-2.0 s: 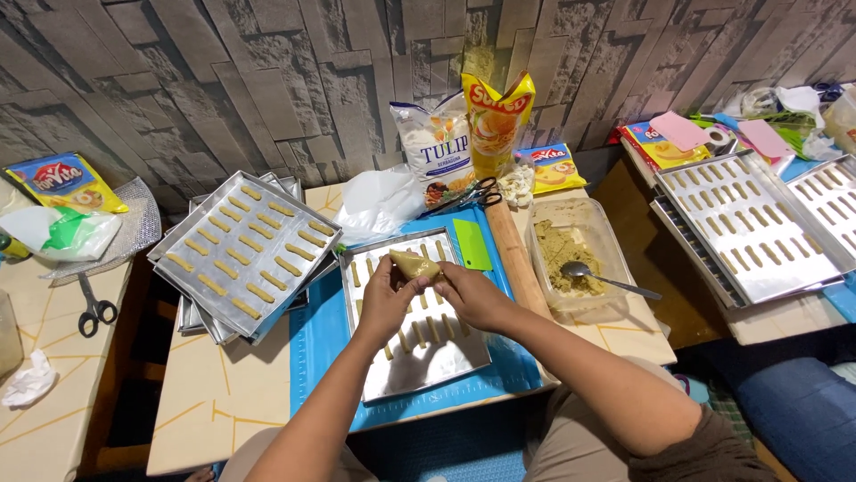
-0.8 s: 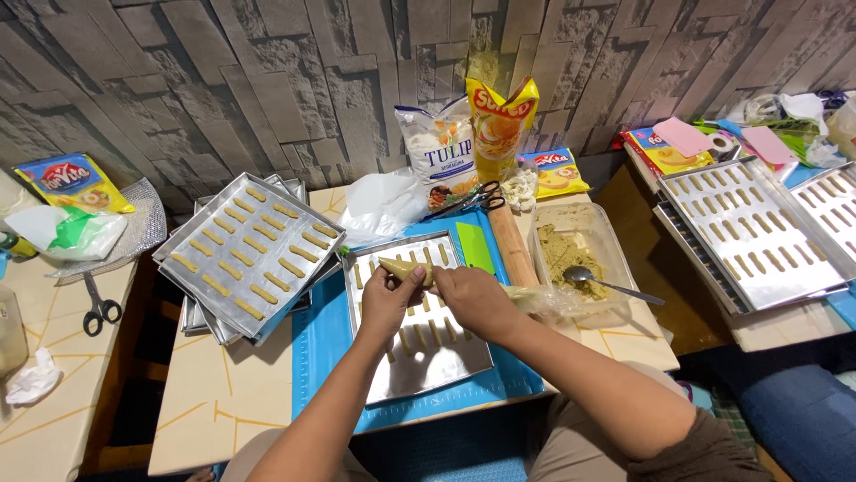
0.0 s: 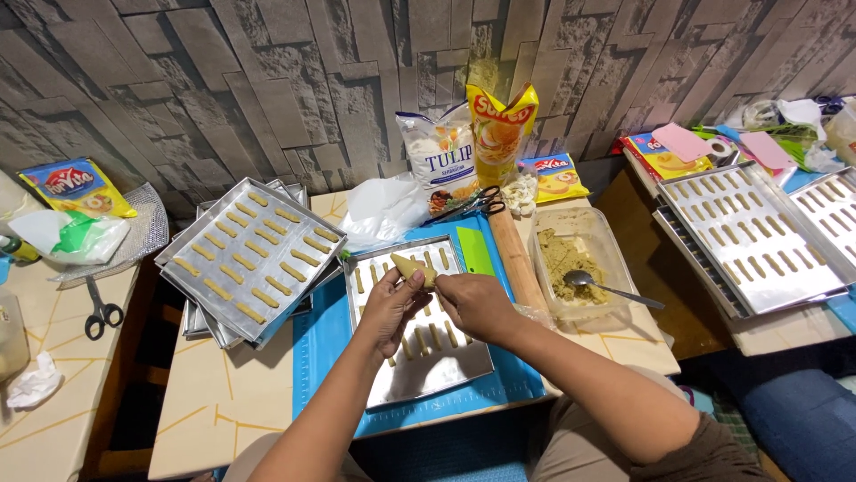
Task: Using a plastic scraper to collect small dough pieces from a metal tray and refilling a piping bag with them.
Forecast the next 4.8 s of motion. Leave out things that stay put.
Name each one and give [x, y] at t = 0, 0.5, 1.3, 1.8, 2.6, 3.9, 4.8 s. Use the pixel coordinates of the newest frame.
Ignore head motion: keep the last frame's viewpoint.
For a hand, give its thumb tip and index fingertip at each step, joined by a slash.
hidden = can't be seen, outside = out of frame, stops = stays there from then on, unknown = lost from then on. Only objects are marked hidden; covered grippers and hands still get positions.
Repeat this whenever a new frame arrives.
left hand: [422, 273]/[420, 266] [420, 273]/[411, 259] [426, 269]/[421, 262] [421, 269]/[417, 271] [437, 282]/[434, 266] [408, 270]/[418, 268] [431, 274]/[428, 269]
right hand: [438, 289]/[446, 296] [445, 279]/[441, 274] [444, 280]/[439, 281] [443, 282]/[440, 278] [441, 303]/[433, 259] [442, 270]/[446, 300] [445, 290]/[449, 299]

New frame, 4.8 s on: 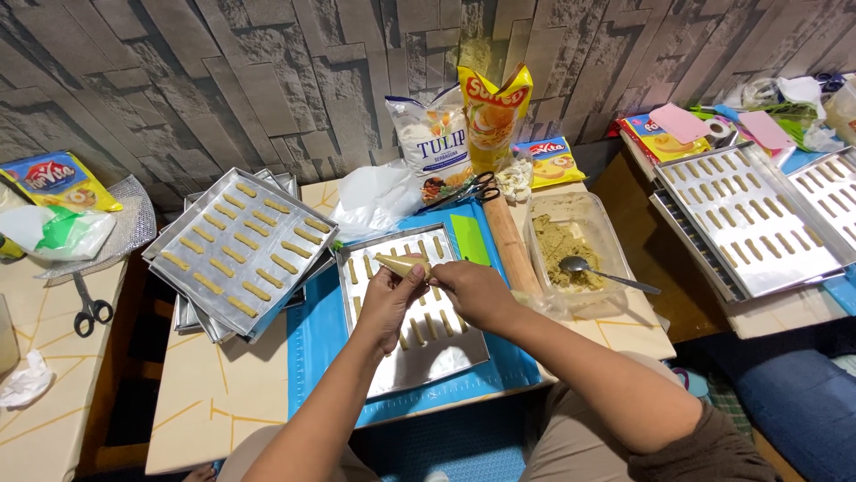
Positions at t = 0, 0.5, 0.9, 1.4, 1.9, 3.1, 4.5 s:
dough-filled plastic piping bag: [412, 265] [412, 262] [415, 258] [401, 276] [410, 270] [425, 277] [513, 231]
left hand: [424, 264]/[420, 259] [420, 266]/[420, 247] [417, 268]/[412, 254] [410, 260]/[401, 261] [413, 263]/[400, 243] [431, 285]/[436, 266] [365, 282]/[336, 281]
right hand: [438, 279]/[443, 288] [435, 267]/[439, 293] [436, 262]/[435, 285] [420, 286]/[427, 308] [427, 276]/[428, 295] [438, 296]/[423, 285] [497, 236]/[504, 236]

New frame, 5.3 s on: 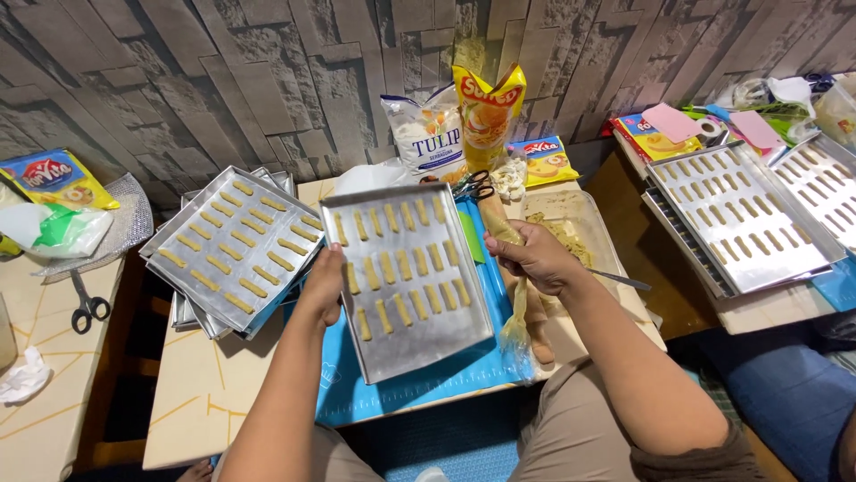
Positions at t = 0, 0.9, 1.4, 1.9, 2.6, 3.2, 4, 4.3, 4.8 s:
dough-filled plastic piping bag: [504, 233] [537, 213] [526, 220] [497, 227] [500, 218] [454, 239] [435, 238] stops
metal baking tray with dough strips: [405, 278] [406, 227] [412, 267] [416, 306] [399, 291] [397, 305] [399, 312] stops
left hand: [332, 246]/[342, 251] [304, 235]/[328, 226] [319, 252]/[325, 257] [340, 249]/[338, 260] [333, 250]/[330, 265] [340, 260]/[330, 273] [351, 262]/[349, 270] stops
right hand: [486, 242]/[494, 243] [508, 225]/[525, 208] [505, 237]/[513, 217] [485, 244]/[483, 221] [488, 231]/[494, 221] [444, 244]/[461, 239] [430, 243]/[445, 236] [426, 244]/[446, 244] [426, 245]/[447, 245]

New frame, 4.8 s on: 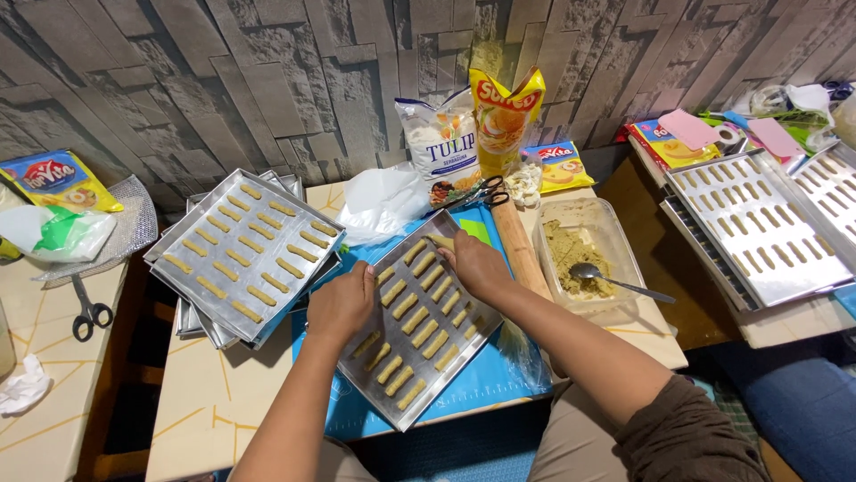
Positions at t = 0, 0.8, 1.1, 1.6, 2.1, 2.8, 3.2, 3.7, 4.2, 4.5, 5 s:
dough-filled plastic piping bag: [445, 244] [447, 248] [447, 250] [450, 254] [453, 257] [454, 257] [466, 240] [457, 229] [453, 232] stops
right hand: [439, 250]/[460, 250] [441, 256]/[461, 258] [442, 259]/[463, 260] [446, 263]/[466, 264] [449, 265]/[469, 266] [451, 262]/[471, 262] [457, 240]/[478, 244] [450, 234]/[471, 239] [449, 238]/[471, 241] stops

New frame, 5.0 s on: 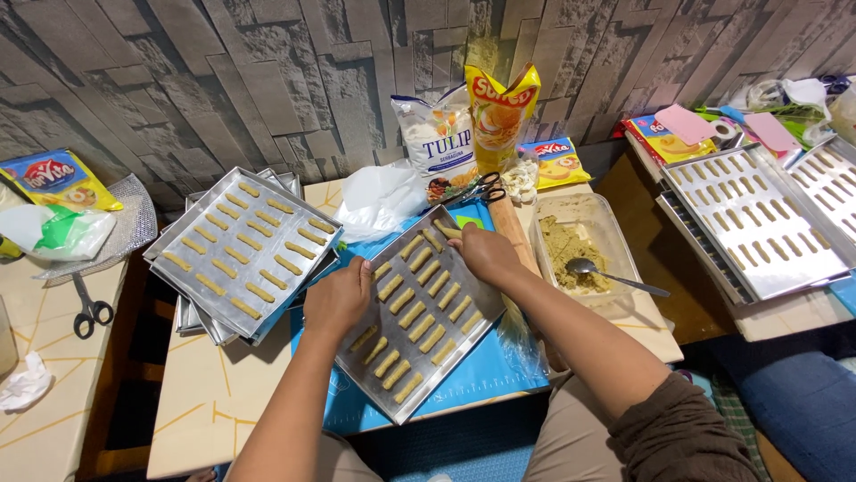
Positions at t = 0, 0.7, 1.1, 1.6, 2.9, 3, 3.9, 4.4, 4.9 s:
dough-filled plastic piping bag: [453, 234] [457, 239] [458, 241] [459, 243] [444, 256] [444, 255] [441, 258] [445, 262] [447, 264]
metal baking tray with dough strips: [413, 312] [413, 312] [413, 311] [413, 312] [398, 302] stops
left hand: [365, 263]/[361, 268] [364, 262]/[359, 267] [365, 262]/[360, 267] [364, 263]/[359, 268] [344, 255]/[342, 262] stops
right hand: [449, 241]/[471, 243] [452, 247]/[472, 249] [453, 247]/[475, 251] [452, 249]/[474, 251] [439, 264]/[461, 264] [437, 263]/[460, 263] [437, 269]/[459, 271] [441, 272]/[461, 272] [445, 273]/[465, 274]

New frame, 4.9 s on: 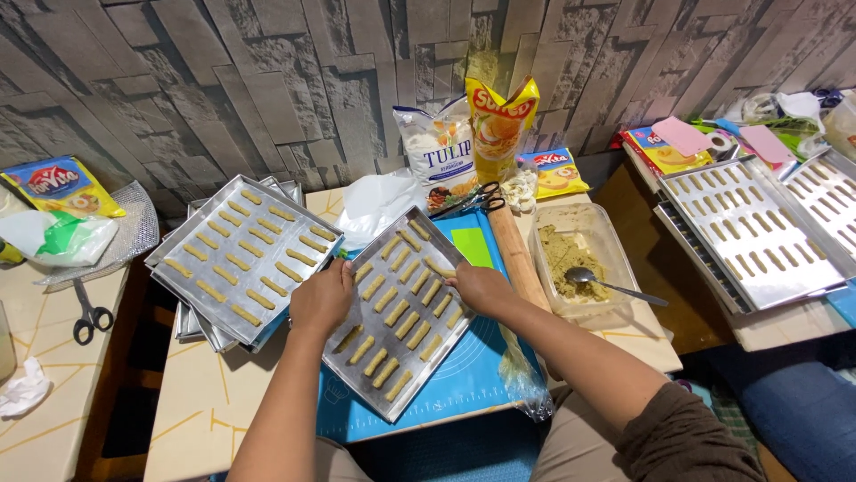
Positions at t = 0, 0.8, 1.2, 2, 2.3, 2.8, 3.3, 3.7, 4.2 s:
dough-filled plastic piping bag: [448, 273] [453, 278] [467, 259] [451, 253] [451, 256] [454, 260] [459, 263] stops
right hand: [446, 283]/[465, 284] [448, 286]/[468, 287] [464, 258]/[482, 268] [450, 261]/[468, 265] [449, 263]/[469, 268] [454, 267]/[472, 271] [456, 271]/[474, 273] stops

